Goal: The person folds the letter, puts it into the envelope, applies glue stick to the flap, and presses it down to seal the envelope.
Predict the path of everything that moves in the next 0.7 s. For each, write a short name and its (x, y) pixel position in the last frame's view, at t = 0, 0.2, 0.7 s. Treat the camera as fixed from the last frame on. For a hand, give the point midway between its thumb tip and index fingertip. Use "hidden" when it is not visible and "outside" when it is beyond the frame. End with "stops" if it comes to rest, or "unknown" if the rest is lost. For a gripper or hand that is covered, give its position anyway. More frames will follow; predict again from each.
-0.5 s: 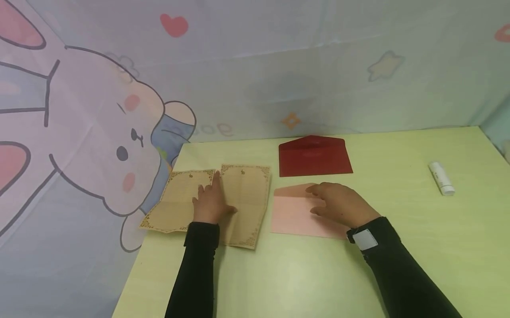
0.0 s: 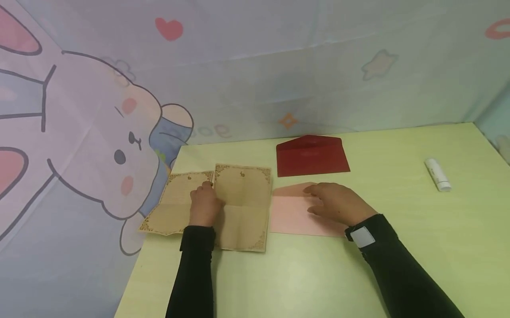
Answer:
tan letter paper with ornate border: (242, 208) (243, 206) (277, 174)
left hand: (226, 193) (228, 195) (260, 167)
right hand: (310, 199) (310, 198) (310, 170)

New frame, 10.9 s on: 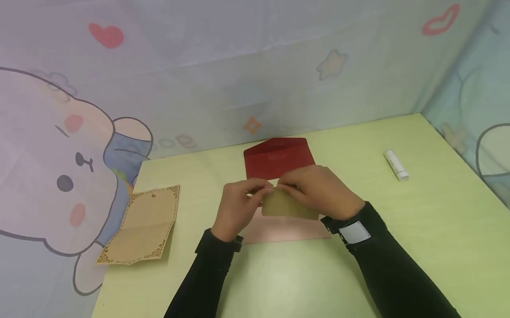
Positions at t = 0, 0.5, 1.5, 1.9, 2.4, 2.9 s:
tan letter paper with ornate border: (285, 204) (274, 194) (280, 195) (277, 193) (281, 189) (288, 189)
left hand: (277, 187) (260, 178) (268, 182) (263, 179) (266, 179) (264, 212)
right hand: (288, 188) (298, 181) (296, 185) (299, 184) (299, 180) (304, 183)

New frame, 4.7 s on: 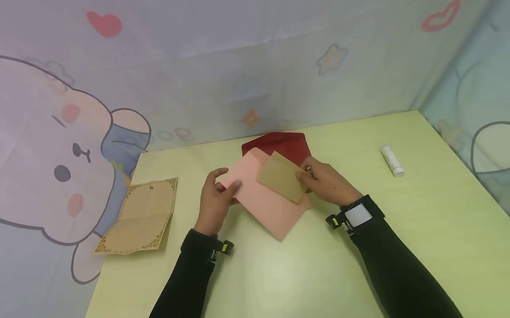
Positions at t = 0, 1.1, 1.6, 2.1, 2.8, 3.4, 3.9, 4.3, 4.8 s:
tan letter paper with ornate border: (283, 177) (281, 162) (279, 162) (280, 160) (279, 163) (278, 160) (275, 156) hidden hidden
pink envelope: (265, 195) (256, 181) (256, 179) (260, 176) (263, 177) (264, 172) (263, 171) (264, 171) (259, 169)
left hand: (245, 175) (250, 177) (251, 175) (257, 176) (259, 179) (260, 179) (261, 178) (262, 180) (258, 178)
right hand: (303, 175) (302, 167) (295, 164) (294, 160) (291, 166) (291, 164) (289, 166) (289, 166) (294, 157)

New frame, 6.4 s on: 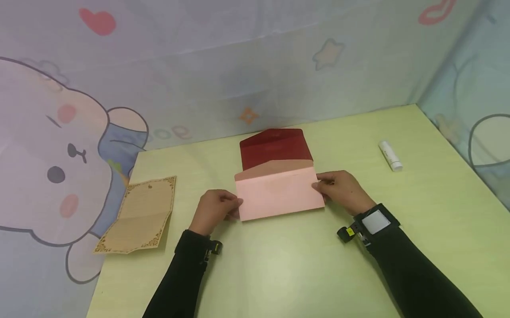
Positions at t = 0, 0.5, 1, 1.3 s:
right hand: (315, 181) (320, 186) stops

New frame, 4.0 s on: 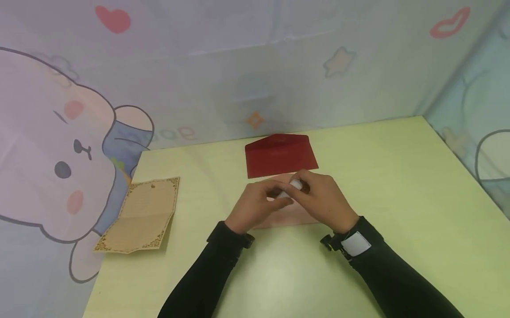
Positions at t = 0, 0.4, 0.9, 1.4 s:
white glue stick: (289, 190) (289, 192) (284, 195) (279, 195)

